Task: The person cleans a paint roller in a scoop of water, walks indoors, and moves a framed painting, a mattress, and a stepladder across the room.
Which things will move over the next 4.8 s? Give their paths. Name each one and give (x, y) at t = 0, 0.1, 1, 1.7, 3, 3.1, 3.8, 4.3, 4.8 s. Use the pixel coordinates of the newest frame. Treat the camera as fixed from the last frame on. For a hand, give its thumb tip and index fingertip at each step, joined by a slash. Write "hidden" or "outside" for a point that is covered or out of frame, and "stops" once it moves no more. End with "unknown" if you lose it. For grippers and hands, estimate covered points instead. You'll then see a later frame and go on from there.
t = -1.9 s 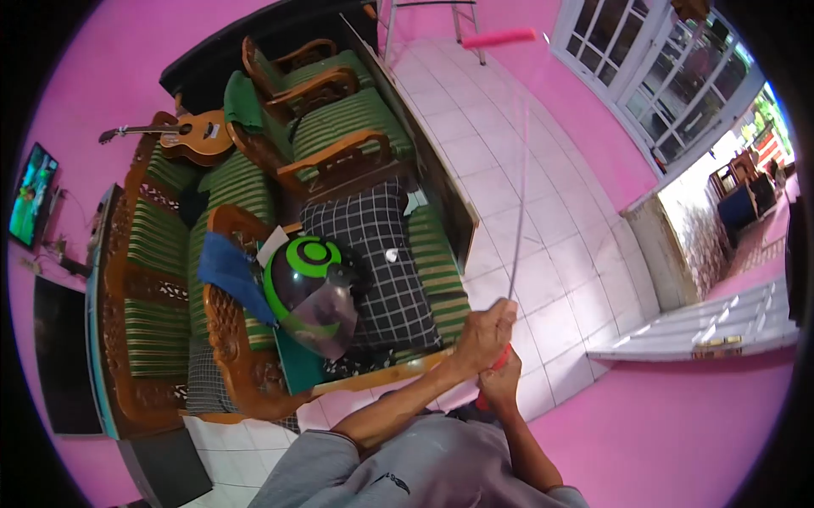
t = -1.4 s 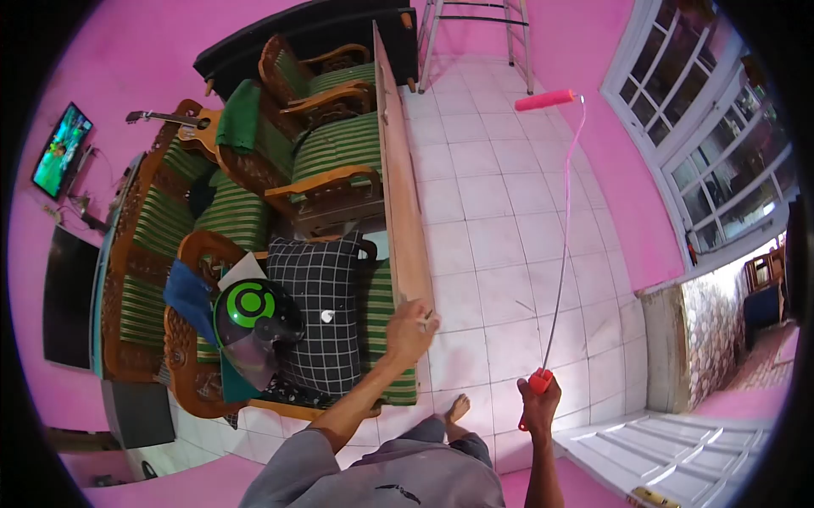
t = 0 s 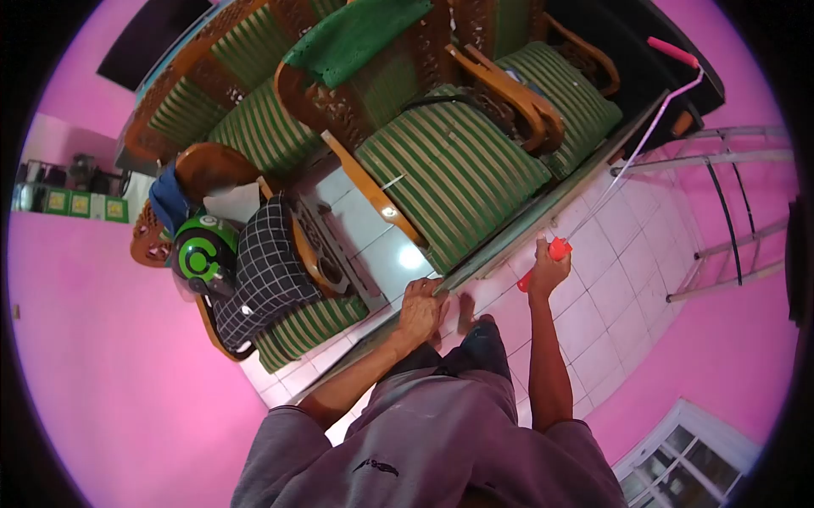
long-handled pink paint roller: (617, 182) (611, 176) (603, 197) (592, 198) (648, 121) (646, 116) (659, 146) (668, 153) (664, 147)
large framed landscape painting: (490, 254) (491, 256) (480, 281) (474, 293) (550, 205) (554, 202) (581, 192) (562, 211) (556, 209)
green striped wooden armchair: (426, 159) (426, 159) (422, 171) (397, 192) (411, 157) stops
green striped wooden armchair: (553, 95) (553, 95) (553, 95) (553, 95) (553, 95) (553, 95) (556, 88) (534, 97) (537, 99)
left hand: (447, 301)/(445, 295) (452, 304)/(449, 300) (390, 191)/(382, 191) (355, 212)/(349, 214) (492, 280)/(489, 259) (515, 258)/(510, 241) (544, 94)/(530, 93) (516, 107)/(497, 103) (508, 114)/(495, 107)
right hand: (540, 239)/(548, 245) (537, 235)/(546, 242) (534, 233)/(537, 246) (540, 242)/(544, 250) (591, 176)/(599, 187) (590, 175)/(599, 185) (583, 172)/(591, 175) (588, 195)/(600, 198) (582, 187)/(593, 190)

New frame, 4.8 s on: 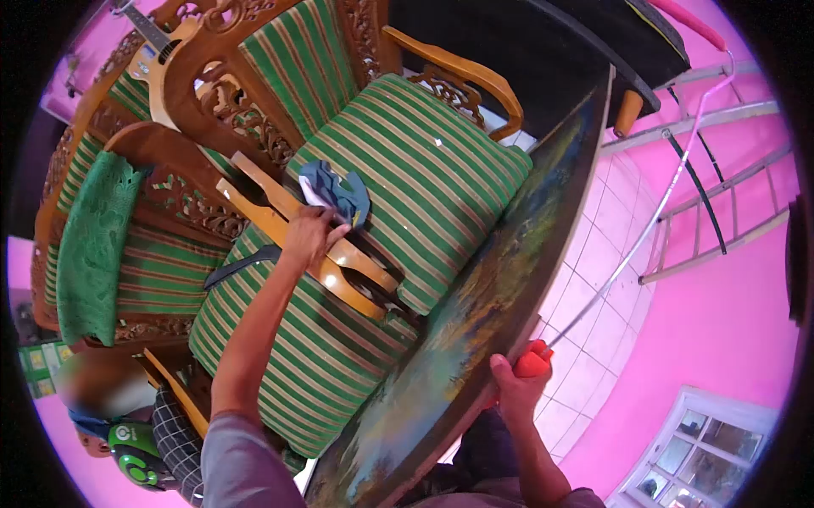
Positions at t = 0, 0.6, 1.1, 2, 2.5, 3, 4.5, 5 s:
long-handled pink paint roller: (651, 222) (613, 235) (583, 269) (420, 413) (245, 483) outside hidden hidden
large framed landscape painting: (471, 324) (419, 384) (381, 420) (394, 387) (421, 445) stops
green striped wooden armchair: (394, 171) (396, 142) stops
left hand: (349, 229)/(328, 218) outside outside outside outside outside outside (146, 493)/(148, 491)
right hand: (498, 355)/(519, 346) (493, 347)/(505, 340) (474, 366)/(487, 361) (411, 503)/(421, 493) outside outside outside unknown

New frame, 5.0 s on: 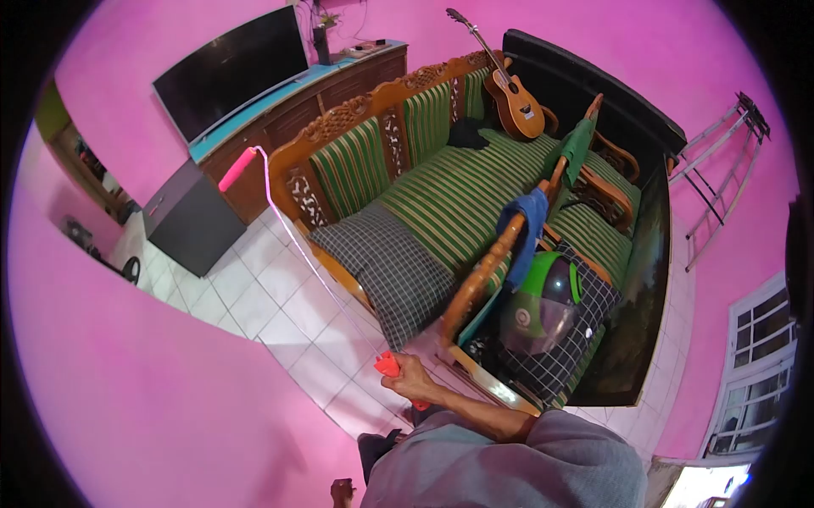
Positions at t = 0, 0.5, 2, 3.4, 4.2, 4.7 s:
long-handled pink paint roller: (309, 263) (260, 171) (343, 72) (449, 19) (503, 23) (508, 28)
dark grey folded mattress: (598, 102) (598, 102) (598, 102) (598, 102) (545, 67) (540, 64)
left hand: (347, 479)/(348, 477) (244, 347)/(243, 353) (273, 122)/(273, 124) (454, 25)/(454, 28) (500, 26)/(502, 31) (507, 31)/(508, 36)
right hand: (384, 376)/(383, 365) (272, 257)/(278, 248) (315, 94)/(320, 95) (445, 31)/(450, 32) (506, 56)/(507, 64) (509, 64)/(506, 69)

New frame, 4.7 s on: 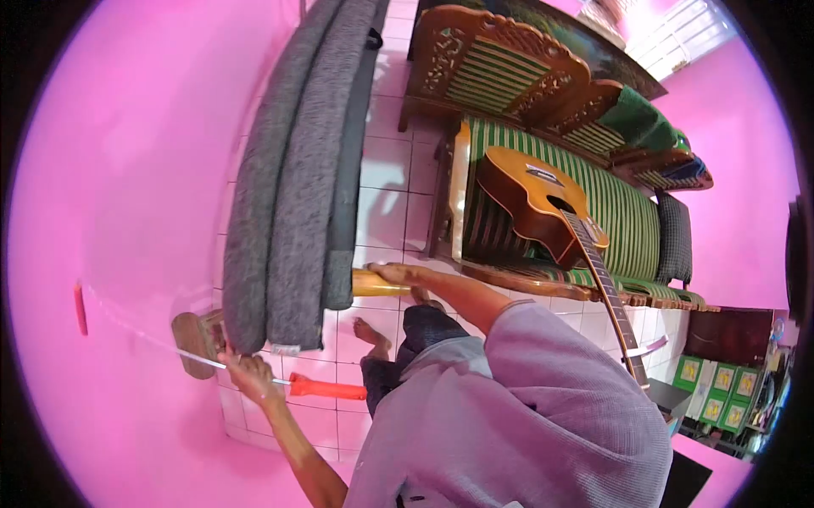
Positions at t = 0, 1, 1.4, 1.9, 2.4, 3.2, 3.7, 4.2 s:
long-handled pink paint roller: (191, 356) (193, 339) (214, 324) (223, 318) (232, 322) (288, 292) (214, 280) (163, 140)
dark grey folded mattress: (305, 171) (304, 164) (311, 178) (310, 204) (318, 214) (379, 122) stops
left hand: (219, 354)/(227, 339) (254, 352)/(266, 349) (280, 348)/(300, 359) (282, 350)/(302, 358) (292, 347)/(306, 357) (330, 353)/(349, 348) (253, 336)/(257, 332) (175, 196)/(193, 199)
right hand: (367, 271)/(368, 278) (396, 259)/(408, 270) (424, 262)/(412, 247) (431, 260)/(416, 250) (434, 255)/(422, 249) (482, 197)/(491, 192) (327, 384)/(320, 336) (221, 299)/(226, 289)

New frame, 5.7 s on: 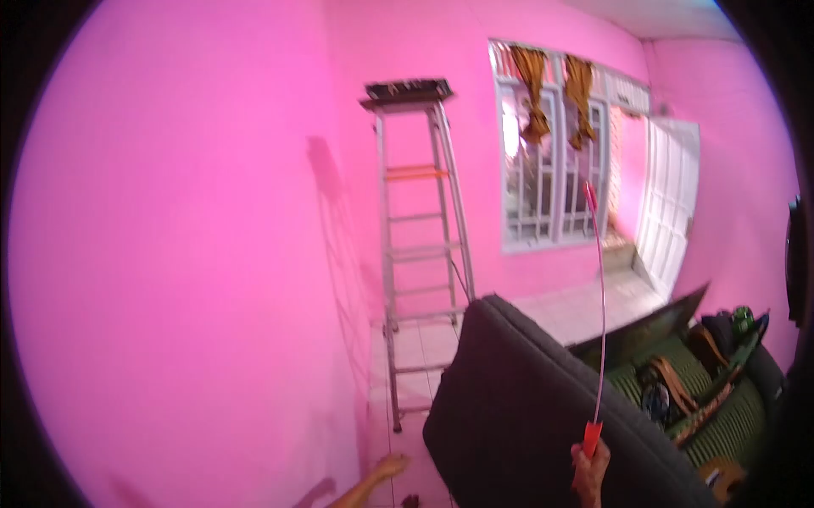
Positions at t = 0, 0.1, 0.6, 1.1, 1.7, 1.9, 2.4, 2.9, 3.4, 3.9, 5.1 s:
long-handled pink paint roller: (603, 330) (599, 314) (599, 328) (610, 310) (592, 308) (589, 297) (570, 304) (575, 298) (577, 313) (582, 309) (612, 300)
dark grey folded mattress: (541, 419) (541, 419) (541, 419) (535, 399) (525, 387) (523, 382) (510, 370) (510, 370) (510, 370) (535, 384) (559, 387)
aluminium stepladder: (420, 241) (420, 241) (420, 241) (420, 241) (420, 241) (420, 241) (410, 268) (412, 267) (419, 265) (434, 256) (434, 256)
left hand: (408, 458)/(408, 457) (410, 423)/(409, 426) (468, 294)/(468, 300) (492, 289)/(497, 303) (501, 289)/(507, 301) (499, 291)/(500, 303) (448, 312)/(442, 309) (449, 309)/(441, 308) (448, 307)/(441, 306) (483, 308)/(492, 317) (523, 307)/(528, 299)
right hand: (578, 444)/(585, 432) (569, 428)/(573, 423) (546, 404)/(551, 410) (535, 383)/(537, 388) (527, 367)/(533, 370) (531, 352)/(538, 354) (532, 341)/(533, 344) (533, 344)/(535, 348) (538, 351)/(541, 354) (535, 343)/(537, 346) (563, 330)/(570, 335)

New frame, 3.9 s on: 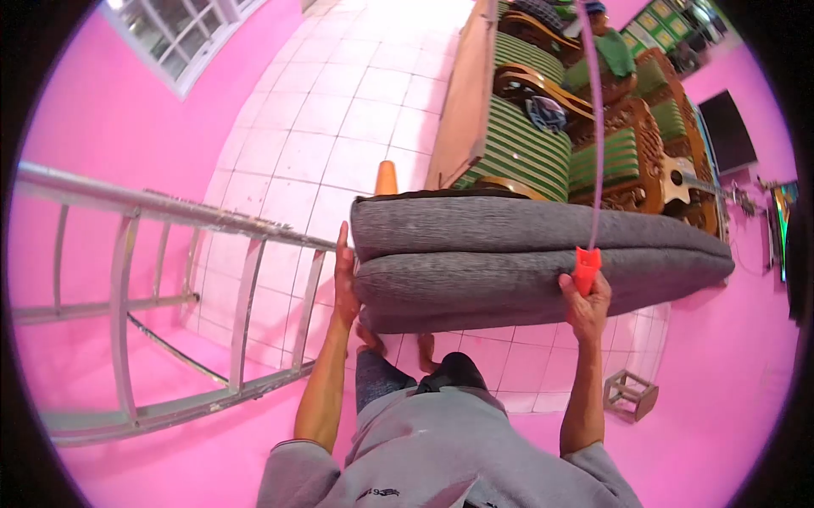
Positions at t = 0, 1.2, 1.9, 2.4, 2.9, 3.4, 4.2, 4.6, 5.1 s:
long-handled pink paint roller: (599, 152) (602, 97) (569, 135) (498, 72) (311, 62) (182, 85) (180, 111) (195, 159) (200, 178)
dark grey folded mattress: (521, 260) (555, 215) (410, 264) stops
aluminium stepladder: (153, 305) (153, 305) (153, 305) (141, 350) hidden hidden (34, 320) (137, 364) (155, 362)
left hand: (339, 255)/(349, 234) (375, 161)/(367, 139) (231, 401)/(246, 438) (217, 389)/(212, 395) (197, 437)/(184, 433) (161, 435)/(167, 416) (163, 431)/(175, 412) (170, 445)/(177, 421) (166, 454)/(173, 422)
right hand: (568, 275)/(576, 278) (567, 198)/(572, 192) (549, 210)/(557, 211) (483, 265)/(493, 260) (352, 308)/(361, 304) (207, 231)/(205, 219) (209, 225)/(212, 226) (214, 236)/(222, 233) (226, 244)/(231, 237)

